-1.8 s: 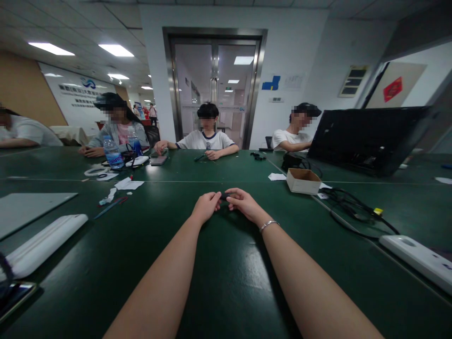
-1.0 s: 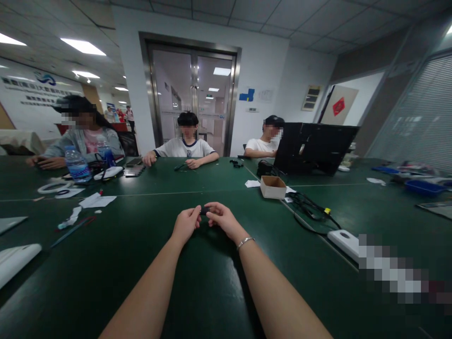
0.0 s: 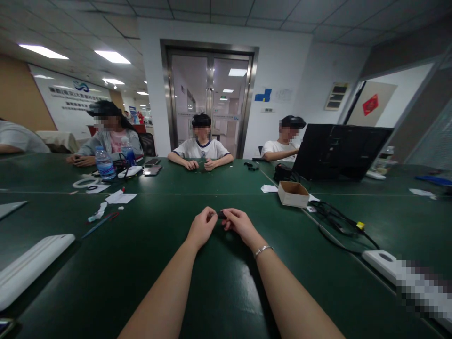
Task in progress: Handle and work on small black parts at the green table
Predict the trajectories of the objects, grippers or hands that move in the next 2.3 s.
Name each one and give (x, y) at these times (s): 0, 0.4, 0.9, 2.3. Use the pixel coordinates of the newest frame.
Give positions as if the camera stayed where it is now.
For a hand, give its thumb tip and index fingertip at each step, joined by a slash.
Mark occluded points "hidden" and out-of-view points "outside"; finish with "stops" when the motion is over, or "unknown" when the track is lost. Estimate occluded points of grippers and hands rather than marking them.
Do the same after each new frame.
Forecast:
left hand: (216, 215)/(216, 218) (212, 210)/(212, 208) (213, 206)/(213, 215) (210, 202)/(209, 219)

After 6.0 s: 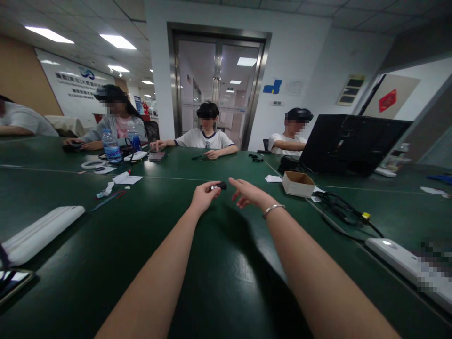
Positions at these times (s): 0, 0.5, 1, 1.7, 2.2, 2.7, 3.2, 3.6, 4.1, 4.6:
small white connector piece: (213, 187) (221, 193) (216, 193) hidden hidden hidden hidden hidden hidden hidden
left hand: (221, 189)/(220, 183) (228, 195)/(227, 190) (220, 189)/(216, 190) (222, 193)/(220, 191) (222, 192)/(219, 192) (218, 187)/(217, 193) (217, 187)/(215, 196) (215, 185)/(215, 194) (213, 183)/(214, 196) (216, 185)/(215, 196)
right hand: (227, 179)/(230, 184) (228, 188)/(229, 190) (227, 192)/(228, 188) (226, 195)/(225, 189) (225, 195)/(224, 189) (219, 192)/(220, 186) (220, 192)/(219, 187) (220, 193)/(219, 187) (218, 193)/(218, 187) (221, 186)/(222, 193)

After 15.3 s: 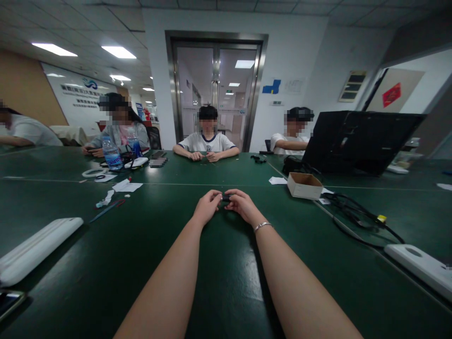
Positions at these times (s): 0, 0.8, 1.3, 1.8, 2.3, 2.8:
left hand: (221, 194)/(222, 194) (222, 196)/(224, 195) (224, 198)/(223, 204) (224, 198)/(224, 207) (226, 199)/(225, 209) (222, 194)/(222, 201)

